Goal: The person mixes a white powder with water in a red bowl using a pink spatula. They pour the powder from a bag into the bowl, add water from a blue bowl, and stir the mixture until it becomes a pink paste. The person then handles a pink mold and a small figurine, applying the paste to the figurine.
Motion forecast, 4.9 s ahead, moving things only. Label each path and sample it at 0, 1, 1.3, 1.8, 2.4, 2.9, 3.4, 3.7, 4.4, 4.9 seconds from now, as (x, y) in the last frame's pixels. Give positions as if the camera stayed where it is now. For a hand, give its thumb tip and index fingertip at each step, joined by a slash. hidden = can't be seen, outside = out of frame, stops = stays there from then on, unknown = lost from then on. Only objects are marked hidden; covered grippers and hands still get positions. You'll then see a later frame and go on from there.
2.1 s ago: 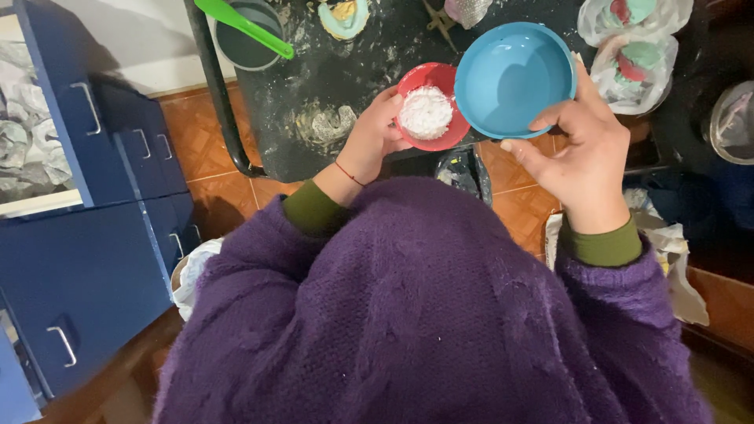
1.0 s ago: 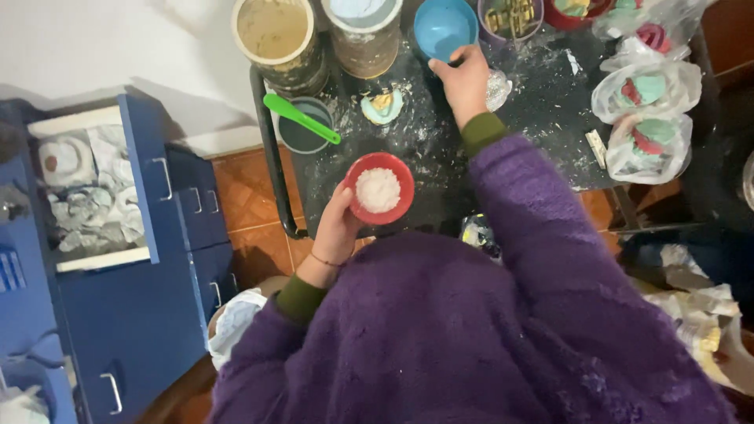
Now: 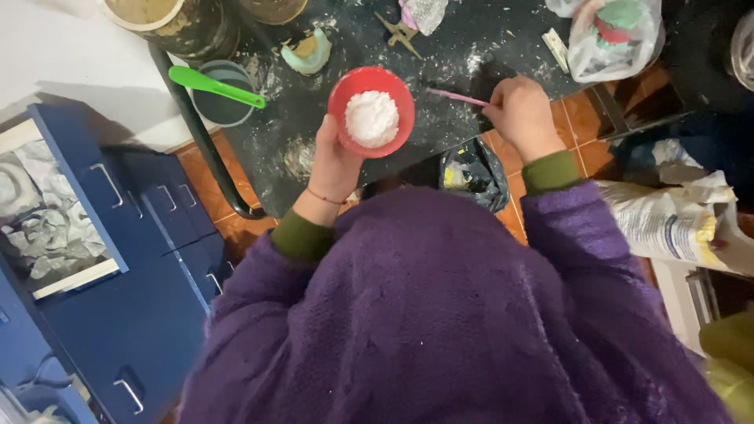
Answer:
red mixing bowl: (371, 112) (468, 115) (466, 111) (466, 118) (459, 116) (459, 117) (456, 118) (451, 119) (453, 121) (419, 100)
pink spatula: (464, 99) (485, 119) (481, 130) (480, 116) (486, 128) (483, 131) (467, 141) (478, 127) (458, 123) (447, 121)
left hand: (326, 115)/(361, 91) (434, 82)/(476, 82) (433, 78)/(473, 78) (435, 80)/(475, 84) (424, 77)/(467, 80) (430, 78)/(470, 86) (428, 76)/(468, 83) (423, 78)/(461, 87) (432, 80)/(468, 88) (376, 82)/(406, 68)
right hand: (489, 109)/(500, 101) (515, 119)/(522, 122) (512, 129)/(520, 133) (509, 121)/(514, 123) (505, 128)/(514, 132) (501, 139)/(510, 143) (489, 139)/(496, 142) (499, 126)/(506, 130) (480, 127)/(491, 128) (450, 122)/(461, 114)

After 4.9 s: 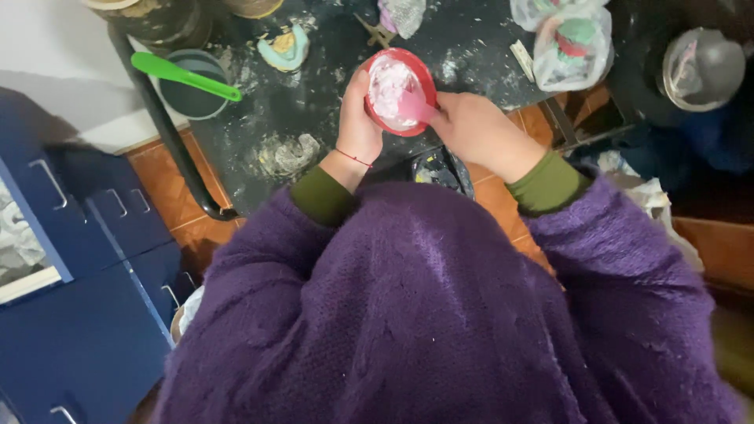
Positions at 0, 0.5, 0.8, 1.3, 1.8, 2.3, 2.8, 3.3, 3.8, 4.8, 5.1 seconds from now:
red mixing bowl: (399, 92) (305, 117) (267, 113) (298, 105) (369, 114) (401, 122) (398, 125) (346, 128) (335, 132) (341, 128) (344, 126)
blue water bowl: hidden outside outside outside (429, 66) (460, 79) (453, 71) (380, 62) (351, 80) (356, 79) (364, 66)
pink spatula: (426, 113) (362, 132) (326, 119) (356, 126) (418, 154) (449, 164) (446, 165) (398, 158) (390, 157) (396, 156) (396, 156)
left hand: (358, 72)/(387, 61) (254, 108)/(288, 87) (215, 112)/(248, 88) (249, 89)/(288, 72) (326, 81)/(371, 79) (365, 87)/(407, 86) (356, 92)/(402, 90) (300, 109)/(332, 93) (291, 111)/(326, 96) (298, 106)/(333, 93) (297, 105)/(334, 94)
right hand: (429, 113)/(440, 107) (338, 15)/outside outside (367, 50)/(385, 31) (440, 134)/(465, 110) (467, 146)/(495, 126) (467, 135)/(491, 118) (413, 116)/(431, 97) (395, 131)/(414, 109) (405, 133)/(424, 113) (410, 118)/(427, 98)

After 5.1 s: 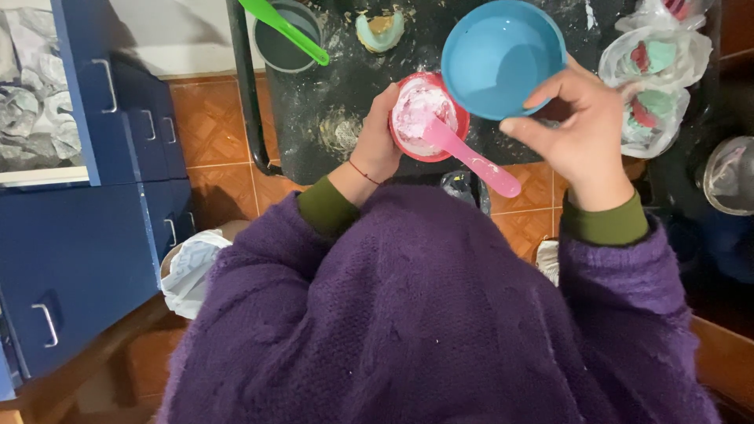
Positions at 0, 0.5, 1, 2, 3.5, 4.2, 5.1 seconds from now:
red mixing bowl: (429, 117) (395, 115) (376, 103) (499, 119) (517, 99) (511, 134) (512, 86)
blue water bowl: (503, 60) outside outside outside stops
pink spatula: (471, 158) (439, 151) (421, 134) (542, 94) (534, 115) (559, 110) (509, 129)
left hand: (391, 85)/(428, 84) (356, 87)/(394, 81) (333, 79)/(374, 74) (483, 65)/(517, 79) (515, 47)/(533, 59) (530, 72)/(529, 108) (503, 51)/(514, 40)
right hand: (507, 123)/(532, 108) outside outside (565, 114)/(579, 113) (553, 133)/(569, 138) (583, 108)/(592, 103) (510, 141)/(506, 144)

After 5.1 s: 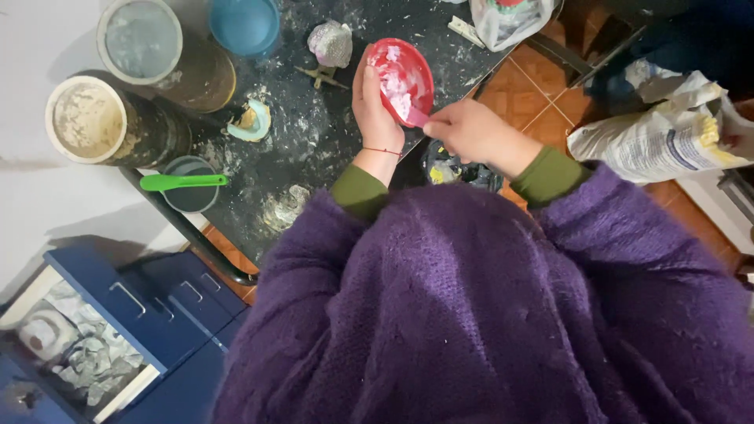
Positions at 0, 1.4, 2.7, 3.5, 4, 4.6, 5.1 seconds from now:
red mixing bowl: (399, 82) (404, 92) (400, 84) (398, 82) (408, 80) (421, 62) (396, 87)
pink spatula: (421, 119) (443, 63) (411, 130) (439, 73) (451, 43) (450, 43) (427, 110)
left hand: (369, 70)/(373, 51) (381, 84)/(384, 49) (363, 88)/(368, 52) (366, 67)/(372, 35) (392, 79)/(391, 40) (393, 94)/(386, 30) (378, 79)/(364, 48)
right hand: (428, 128)/(430, 129) (449, 69)/(456, 68) (423, 136)/(409, 145) (449, 112)/(427, 71) (466, 59)/(460, 47) (484, 56)/(465, 39) (436, 120)/(436, 110)

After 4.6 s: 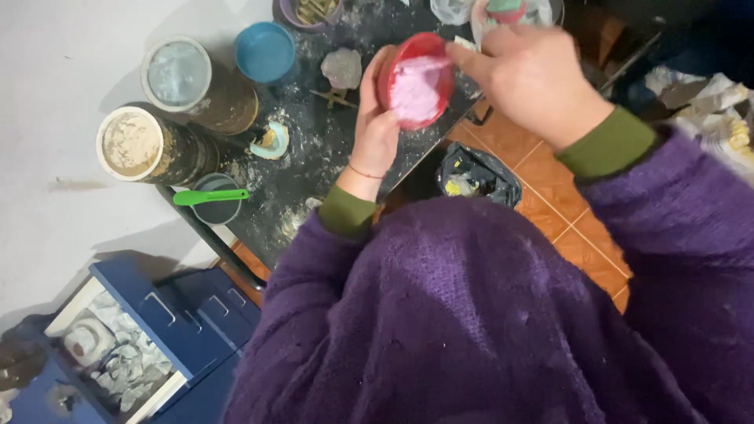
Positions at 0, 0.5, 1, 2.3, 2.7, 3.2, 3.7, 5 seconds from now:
red mixing bowl: (417, 81) (395, 105) (400, 90) (411, 105) (419, 107) (397, 101) (411, 100) (422, 102)
pink spatula: (442, 62) (428, 125) (428, 94) (433, 67) (433, 76) (414, 142) (448, 108) (450, 66)
left hand: (391, 112)/(384, 55) (376, 99)/(364, 72) (369, 93)/(365, 71) (399, 94)/(400, 61) (391, 87)/(400, 62) (369, 108)/(365, 65) (362, 84)/(397, 71) (418, 91)/(418, 63)
right hand: (475, 72)/(456, 58) (437, 134)/(436, 124) (446, 124)/(431, 94) (465, 82)/(446, 62) (471, 76)/(453, 57) (421, 146)/(415, 141) (470, 121)/(449, 106) (480, 70)/(464, 56)

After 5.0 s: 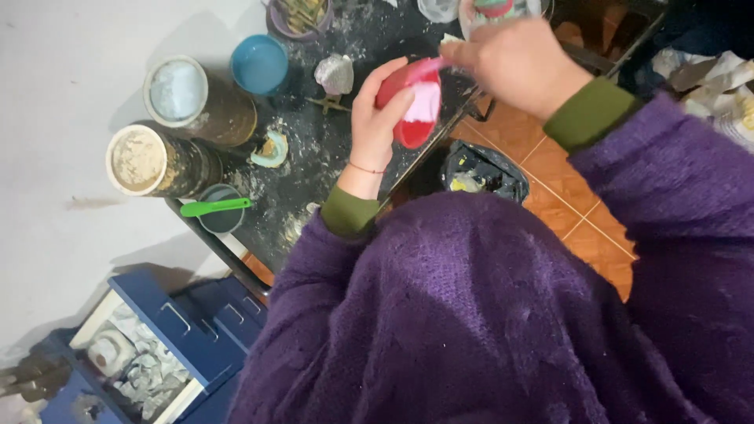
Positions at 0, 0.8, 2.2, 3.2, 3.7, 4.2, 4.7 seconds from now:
red mixing bowl: (411, 101) (410, 83) (387, 87) (362, 138) stops
pink spatula: (436, 64) (437, 71) (426, 88) (424, 117) (396, 125) (404, 105) (447, 96)
perforated dental impression tray: (303, 220) (303, 220) (303, 220) (303, 220) (286, 188) (374, 143) (408, 130)
left hand: (407, 91)/(406, 63) (373, 93)/(375, 37) (374, 90)/(369, 54) (333, 166)/(314, 152) (302, 204)/(290, 195) (388, 186)/(335, 122) (425, 177)/(374, 101)
right hand: (466, 66)/(449, 53) (471, 107)/(448, 71) (446, 95)/(443, 86) (441, 128)/(436, 140) (411, 146)/(414, 149) (398, 144)/(402, 145) (438, 133)/(439, 129)

